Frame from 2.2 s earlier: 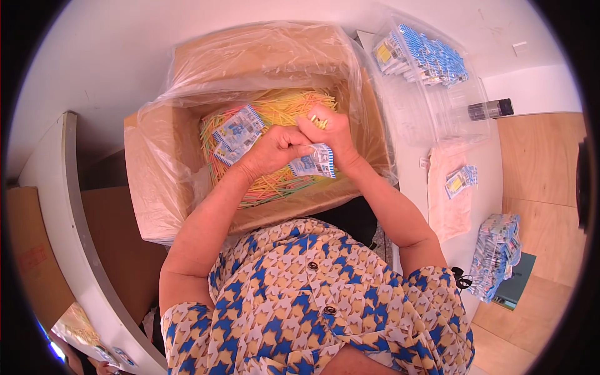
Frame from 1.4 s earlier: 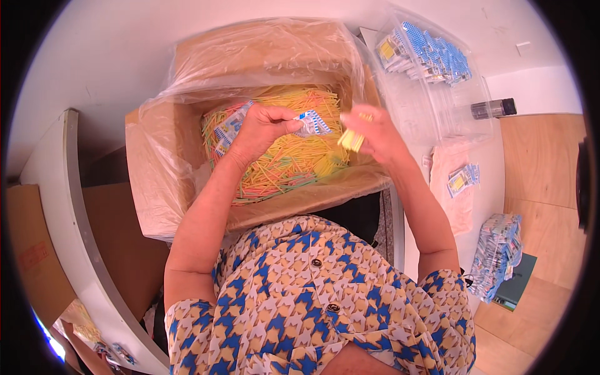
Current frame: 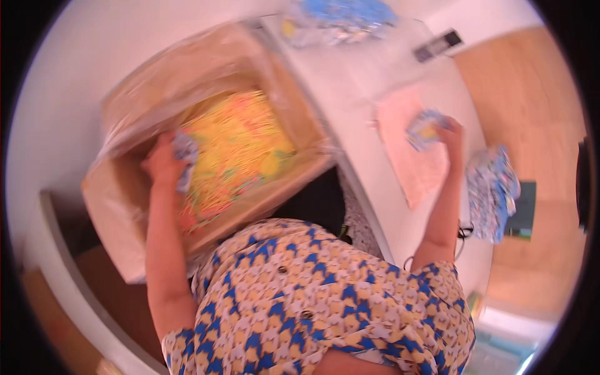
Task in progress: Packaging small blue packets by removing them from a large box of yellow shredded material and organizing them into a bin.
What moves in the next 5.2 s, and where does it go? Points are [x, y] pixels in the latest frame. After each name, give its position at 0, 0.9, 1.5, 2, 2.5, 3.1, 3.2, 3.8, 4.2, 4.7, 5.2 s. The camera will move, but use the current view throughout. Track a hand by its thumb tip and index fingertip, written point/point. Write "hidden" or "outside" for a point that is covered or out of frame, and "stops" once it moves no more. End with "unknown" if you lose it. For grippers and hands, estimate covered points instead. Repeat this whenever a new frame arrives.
blue-striped plastic packet: [186, 150] [184, 132] [205, 115] [239, 156] [253, 166] [256, 160] [258, 160] [250, 178] [267, 169] [261, 163] [249, 133]
bunch of yellow sticks: hidden hidden hidden [267, 116] [243, 132] [240, 125] [242, 123] [281, 164] [249, 134] [246, 130] [288, 161]
left hand: [184, 162]/[171, 136] [176, 138]/[173, 132] [200, 123]/[196, 123] [231, 154]/[230, 151] [250, 163]/[251, 158] [248, 155]/[249, 149] [250, 157]/[251, 151] [241, 178]/[246, 174] [256, 172]/[260, 169] [251, 161]/[252, 157] [236, 142]/[239, 137]
right hand: [440, 126]/[440, 123] [274, 125]/[274, 127] [282, 132]/[278, 131] [269, 133]/[272, 129] [246, 139]/[246, 142] [227, 130]/[236, 129] [224, 131]/[233, 130] [265, 153]/[271, 152] [233, 135]/[250, 138] [244, 116]/[253, 119] [278, 156]/[286, 151]

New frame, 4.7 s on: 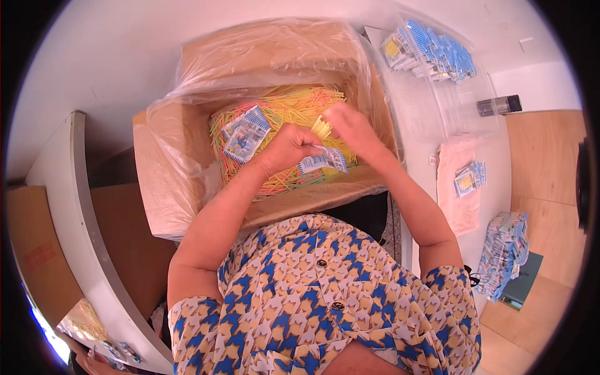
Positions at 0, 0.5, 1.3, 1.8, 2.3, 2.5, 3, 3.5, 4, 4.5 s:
blue-striped plastic packet: [323, 160] [322, 130] [324, 133] [367, 131] [465, 177] stops
blue-striped plastic packet: [247, 136] [247, 136] [247, 136] [250, 130] [252, 126] [252, 129] [279, 123] [297, 104] [298, 106] [301, 122]
bunch of yellow sticks: [322, 127] [346, 166] [335, 112] hidden hidden hidden hidden hidden hidden hidden
left hand: [318, 156]/[319, 153] [311, 134]/[314, 131] [313, 138]/[318, 132] [293, 129]/[295, 124] [245, 136]/[241, 110] [239, 126]/[237, 114] [272, 108]/[274, 107] [288, 105]/[286, 109] [294, 107]/[289, 111] [297, 122]/[299, 122]
right hand: [326, 114]/[330, 119] [339, 158]/[347, 157] [323, 110]/[336, 111] [395, 133]/[402, 119] [472, 169]/[483, 163] [496, 152]/[508, 148] [294, 113]/[298, 104] [334, 164]/[333, 162] [332, 172]/[331, 171] [339, 159]/[339, 156]

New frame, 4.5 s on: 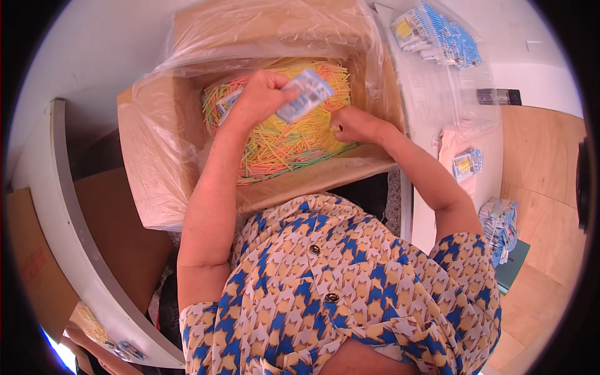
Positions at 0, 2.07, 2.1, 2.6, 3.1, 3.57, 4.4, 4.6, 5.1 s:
blue-striped plastic packet: [303, 96] [323, 113] [323, 114] [317, 102] [341, 108] [457, 160] [463, 166] stops
blue-striped plastic packet: [228, 103] [228, 103] [228, 103] [228, 103] [240, 102] [249, 102] [253, 98] [277, 80] [285, 64]
bunch of yellow sticks: [336, 128] [345, 102] [344, 101] [328, 93] hidden hidden hidden hidden hidden
left hand: [297, 95]/[298, 96] [312, 121]/[317, 113] [313, 120]/[318, 113] [308, 108]/[313, 109] [279, 105]/[281, 102] [243, 112]/[243, 82] [237, 80]/[245, 69] [271, 76]/[271, 70] [272, 62]/[274, 61]
right hand: [338, 136]/[337, 132] [337, 89]/[343, 97] [335, 89]/[342, 94] [318, 112]/[331, 79] [375, 118]/[381, 103] [463, 156]/[473, 149] [292, 87]/[292, 76] [283, 86]/[288, 80] [324, 104]/[325, 103]

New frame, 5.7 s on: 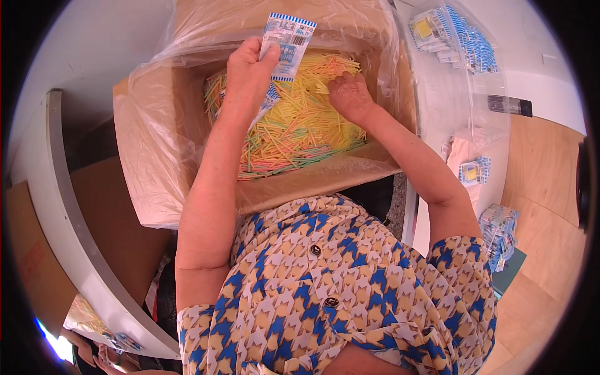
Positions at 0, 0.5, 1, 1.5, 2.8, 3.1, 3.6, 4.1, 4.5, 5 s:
blue-striped plastic packet: [286, 47] [280, 50] [304, 78] [340, 113] [331, 106] [331, 92] [339, 99] [337, 97] [436, 109] [467, 168]
blue-striped plastic packet: [266, 100] [266, 100] [266, 100] [266, 100] [266, 100] [266, 100] [266, 100] [266, 100] [254, 96] [248, 94]
bunch of yellow sticks: hidden [320, 73] [339, 68] [337, 78] [357, 142] [388, 106] [367, 87] [347, 86] hidden hidden
left hand: [278, 48]/[283, 47] [272, 50]/[281, 47] [296, 77]/[303, 75] [330, 106]/[337, 100] [323, 109]/[327, 109] [319, 102]/[322, 97] [326, 109]/[333, 101] [322, 105]/[330, 101] [282, 95]/[284, 85] [233, 98]/[225, 77]
right hand: [338, 93]/[337, 88] [314, 68]/[310, 71] [325, 62]/[318, 67] [324, 82]/[327, 73] [348, 139]/[359, 138] [381, 86]/[382, 98] [359, 66]/[365, 78] [341, 93]/[346, 81] [454, 122]/[461, 111] [488, 161]/[497, 161]

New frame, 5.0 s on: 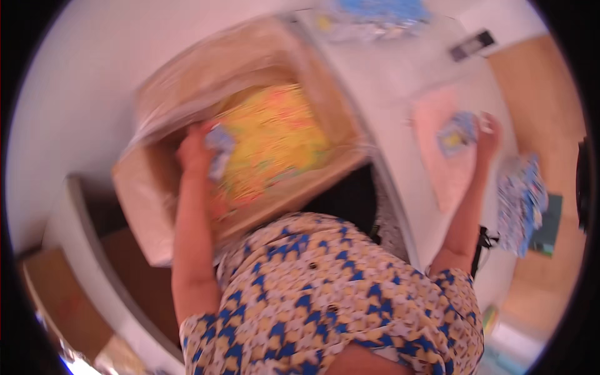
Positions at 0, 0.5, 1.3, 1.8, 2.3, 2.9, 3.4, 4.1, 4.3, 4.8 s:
blue-striped plastic packet: [218, 142] [224, 132] [228, 104] [228, 105] [219, 100] [246, 114] [265, 142] [276, 143] [263, 137] [260, 128]
bunch of yellow sticks: hidden hidden hidden [291, 116] [268, 106] [307, 85] [271, 94] [290, 96] [311, 90] [312, 103]
left hand: [210, 151]/[197, 133] [218, 129]/[217, 127] [232, 108]/[232, 106] [225, 109]/[226, 107] [221, 107]/[227, 105] [251, 116]/[259, 111] [275, 139]/[286, 130] [284, 137]/[287, 133] [271, 127]/[276, 127] [265, 123]/[273, 124]
right hand: [475, 117]/[483, 112] [271, 113]/[265, 98] [288, 126]/[287, 120] [287, 120]/[290, 124] [250, 95]/[251, 100] [295, 59]/[300, 79] [259, 97]/[259, 95] [268, 99]/[282, 98] [298, 70]/[307, 80] [290, 82]/[300, 87]

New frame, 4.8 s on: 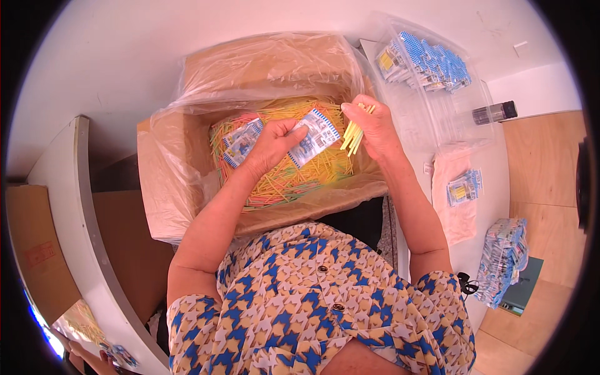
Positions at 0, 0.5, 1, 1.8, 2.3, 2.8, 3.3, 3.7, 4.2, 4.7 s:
blue-striped plastic packet: [312, 137] [316, 134] [320, 132] [312, 130] [314, 142] [297, 121] [448, 132] [443, 171] [442, 173] [452, 172]
stack of filled blue packets: [464, 187] [464, 187] [464, 187] [464, 187] [464, 187] [464, 187] [464, 187] [464, 187] [454, 170] [464, 173]
bunch of yellow sticks: [356, 129] [349, 127] [333, 115] [309, 135] [314, 142] [294, 126] [442, 136] [441, 171] hidden hidden
left hand: [307, 134]/[312, 137] [305, 136]/[308, 132] [308, 136]/[312, 133] [309, 143]/[314, 136] [307, 147]/[314, 139] [295, 135]/[298, 131] [286, 155]/[292, 145] [365, 194]/[371, 187] [431, 180]/[433, 174] [439, 168]/[445, 155]
right hand: [344, 106]/[350, 114] [338, 99]/[345, 108] [326, 101]/[336, 108] [322, 131]/[325, 121] [335, 134]/[329, 131] [353, 111]/[353, 105] [460, 145]/[464, 134] [457, 165]/[457, 167] [458, 163]/[457, 158] [451, 182]/[458, 167]

